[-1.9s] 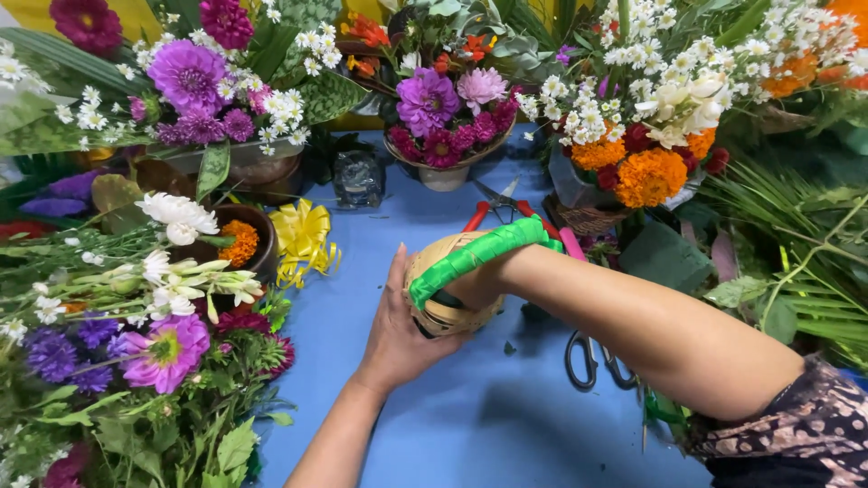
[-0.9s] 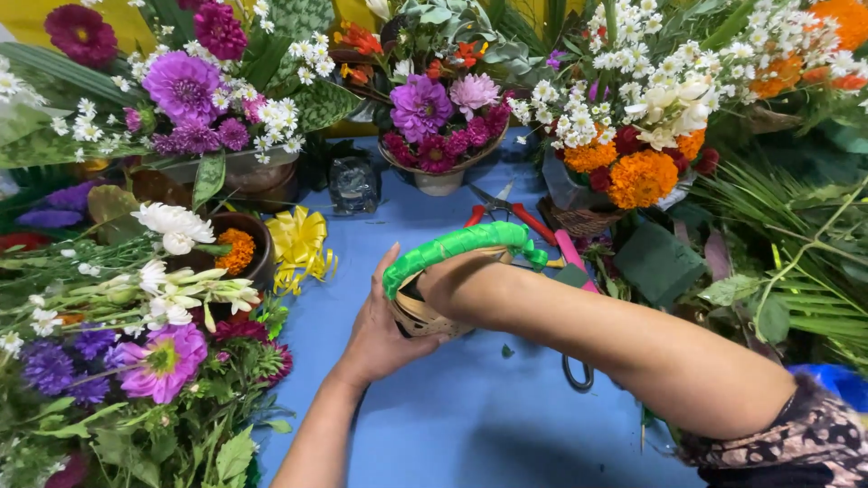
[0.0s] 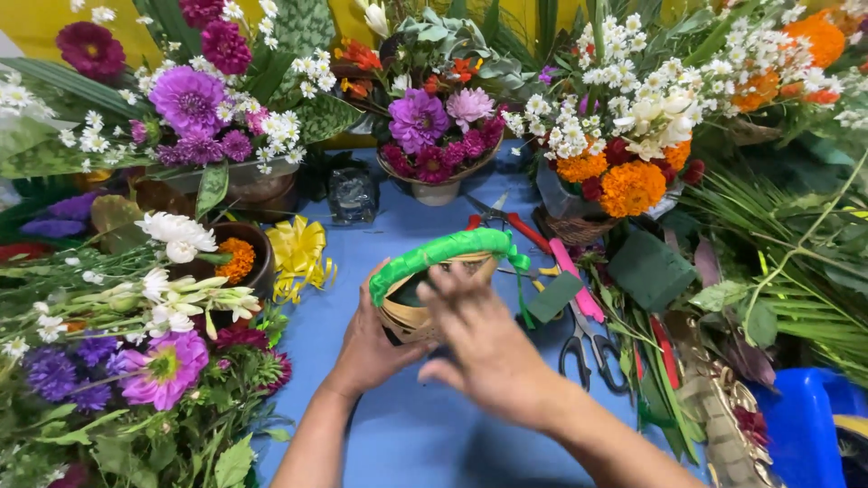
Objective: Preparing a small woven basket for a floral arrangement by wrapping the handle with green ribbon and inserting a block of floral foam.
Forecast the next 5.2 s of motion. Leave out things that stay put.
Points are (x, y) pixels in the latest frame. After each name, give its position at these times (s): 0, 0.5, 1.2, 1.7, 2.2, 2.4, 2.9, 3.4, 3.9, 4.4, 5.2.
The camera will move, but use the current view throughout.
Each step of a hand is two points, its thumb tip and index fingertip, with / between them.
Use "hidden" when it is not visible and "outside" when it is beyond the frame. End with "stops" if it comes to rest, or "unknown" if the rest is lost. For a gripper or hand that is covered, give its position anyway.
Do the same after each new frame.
small woven basket with green ribbon handle: (429, 291) (336, 243) (167, 220) (316, 226) (390, 280) (415, 287) (430, 310) (438, 304) (426, 296) stops
dark green floral foam piece: (410, 291) hidden hidden hidden (384, 280) (412, 285) (427, 317) (432, 310) (420, 289) stops
left hand: (434, 342)/(387, 269) (364, 302)/(328, 251) (199, 325)/(99, 232) (343, 294)/(298, 229) (393, 334)/(343, 269) (414, 341)/(375, 283) (422, 356)/(387, 273) (432, 349)/(390, 273) (417, 331)/(389, 282) (386, 314)/(362, 248) (318, 253)/(400, 210)
right hand: (421, 384)/(419, 306) (471, 354)/(466, 320) (404, 308)/(407, 274) (418, 390)/(389, 384) (496, 249)/(468, 261) (497, 267)/(457, 254) (504, 304)/(466, 282) (517, 295)/(469, 273) (505, 297)/(468, 261) (529, 257)/(485, 256) (525, 215)/(439, 207)

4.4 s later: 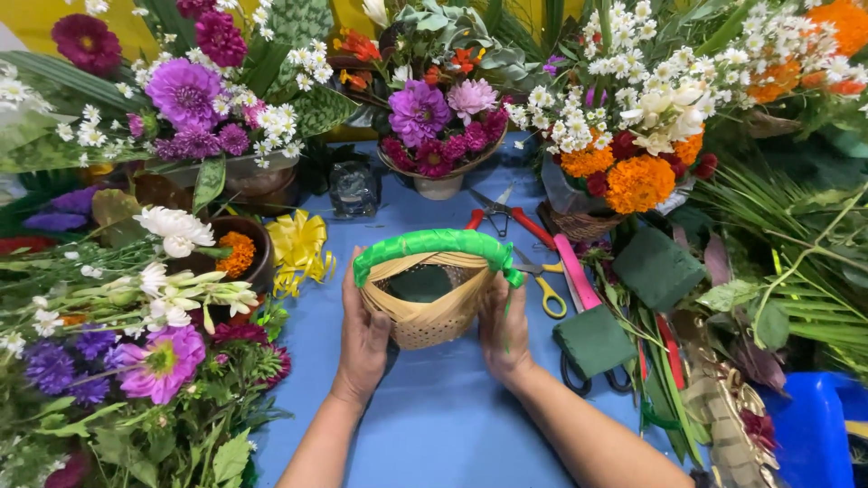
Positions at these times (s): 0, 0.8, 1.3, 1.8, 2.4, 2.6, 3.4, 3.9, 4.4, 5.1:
dark green floral foam piece: (419, 283) (420, 288) (424, 300) (427, 303) (426, 286) stops
left hand: (378, 315)/(358, 245) (309, 252)/(396, 207) (321, 262)/(400, 208) (335, 258)/(412, 212) (336, 238)/(396, 213) (328, 231)/(366, 213) (371, 270)/(347, 259) (357, 277)/(327, 255) (350, 247)/(353, 227) (344, 251)/(339, 234)
right hand: (528, 257)/(484, 254) (524, 214)/(437, 204) (509, 227)/(433, 205) (508, 227)/(431, 210) (513, 204)/(453, 198) (518, 200)/(467, 196) (626, 213)/(557, 195) (674, 238)/(660, 181) (720, 247)/(782, 172) (582, 190)/(500, 178)

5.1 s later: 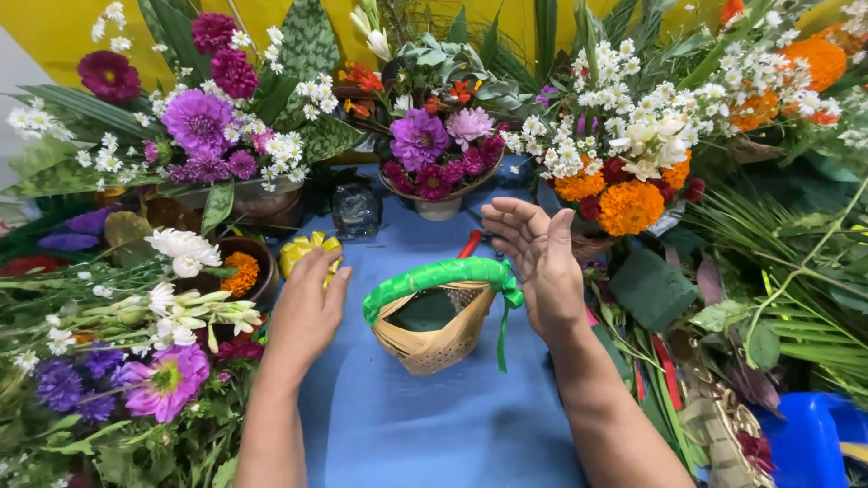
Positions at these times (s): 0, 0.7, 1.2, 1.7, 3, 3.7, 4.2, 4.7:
small woven basket with green ribbon handle: (434, 319) (434, 319) (432, 324) (421, 329) (388, 331) (429, 325) (431, 331) (444, 321)
dark green floral foam piece: (426, 312) (426, 312) (429, 321) (414, 324) (388, 322) (423, 318) (425, 324) (435, 316)
left hand: (347, 271)/(342, 254) (312, 257)/(377, 226) (318, 279)/(408, 240) (314, 267)/(399, 237) (313, 249)/(351, 250) (349, 262)/(407, 253) (339, 273)/(414, 254) (365, 267)/(421, 258)
right hand: (575, 214)/(497, 202) (539, 222)/(456, 216) (526, 238)/(428, 229) (511, 246)/(423, 238) (469, 246)/(421, 269) (518, 228)/(436, 242) (511, 239)/(426, 250) (519, 223)/(451, 237)

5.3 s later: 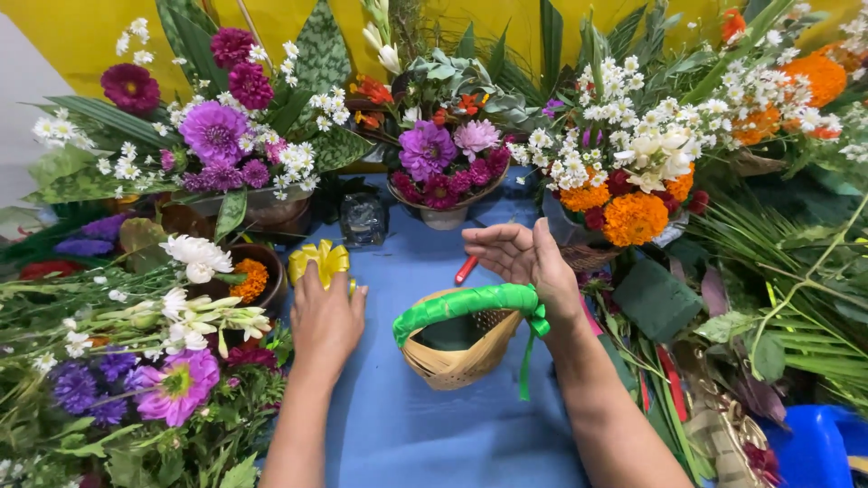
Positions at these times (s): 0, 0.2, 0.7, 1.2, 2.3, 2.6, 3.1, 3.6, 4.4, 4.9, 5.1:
yellow ribbon bow: (319, 263) (318, 264) (337, 274) (313, 256) (329, 289) stops
orange marigold stem: (248, 279) (248, 279) (248, 279) (248, 279) (248, 279) (248, 279) (253, 284) (251, 285) (202, 222) (160, 254) (176, 260)
left hand: (364, 290)/(350, 280) (363, 301)/(345, 283) (356, 304)/(339, 294) (310, 270)/(318, 236) (141, 275)/(131, 265) (172, 278)/(158, 265) (180, 269)/(166, 257) (164, 275)/(174, 261) (141, 247)/(118, 219) (100, 278)/(72, 255) (82, 231)/(48, 222)
right hand: (542, 217)/(478, 235) (556, 215)/(486, 229) (586, 214)/(507, 225) (604, 216)/(521, 222) (599, 219)/(523, 225) (594, 219)/(522, 225) (582, 219)/(516, 227) (574, 220)/(511, 228) stops

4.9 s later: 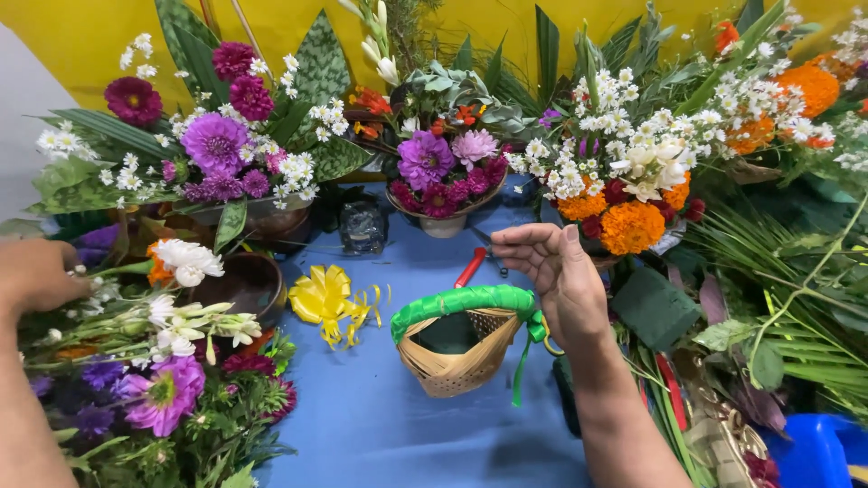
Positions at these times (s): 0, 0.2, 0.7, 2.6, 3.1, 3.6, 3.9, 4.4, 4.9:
small woven basket with green ribbon handle: (457, 342) (457, 342) (457, 342) (457, 342) (457, 342) (457, 342) (457, 342) (447, 344) (426, 342)
dark green floral foam piece: (446, 333) (446, 333) (446, 333) (446, 333) (446, 333) (446, 333) (446, 333) (442, 336) (423, 335)
orange marigold stem: (160, 263) (176, 271) stops
left hand: (100, 286)/(73, 263) (83, 239)/(50, 230) (353, 273)/(357, 274) (139, 432)/(88, 382) (181, 447)/(152, 351) (358, 366)/(339, 309) (412, 358)/(383, 281) (393, 323)/(380, 321) (385, 296)/(404, 284)
right hand: (572, 228)/(508, 235) (574, 227)/(506, 235) (557, 219)/(484, 237) unknown

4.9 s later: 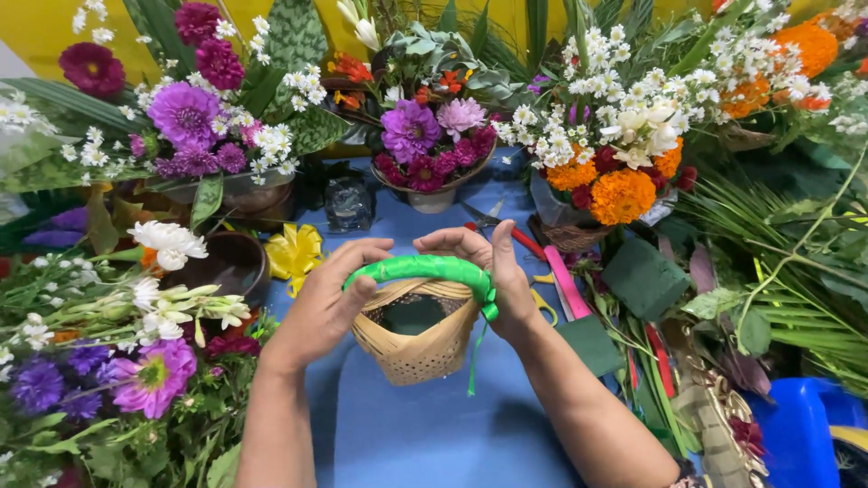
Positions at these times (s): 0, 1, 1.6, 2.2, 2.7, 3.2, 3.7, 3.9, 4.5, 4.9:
small woven basket with green ribbon handle: (415, 323) (430, 317) (430, 309) (425, 317) (419, 321) (407, 325) stops
dark green floral foam piece: (412, 316) (425, 311) (422, 301) (422, 312) (411, 328) (403, 340) (407, 336) hidden hidden hidden
left hand: (370, 277)/(392, 264) (343, 261)/(423, 234) (345, 250)/(396, 243) (406, 293)/(413, 295) (386, 288)/(392, 283) (389, 300)/(401, 283) (397, 293)/(402, 285) (402, 299)/(399, 279) (401, 303)/(397, 292) (399, 306)/(395, 290)
right hand: (511, 220)/(424, 237) (527, 227)/(428, 223) (527, 215)/(445, 225) (590, 218)/(518, 235) (418, 373)/(390, 352) (421, 365)/(419, 378) (427, 367)/(416, 373) (419, 367)/(413, 376) (411, 395)/(408, 370) (407, 398)/(405, 369)

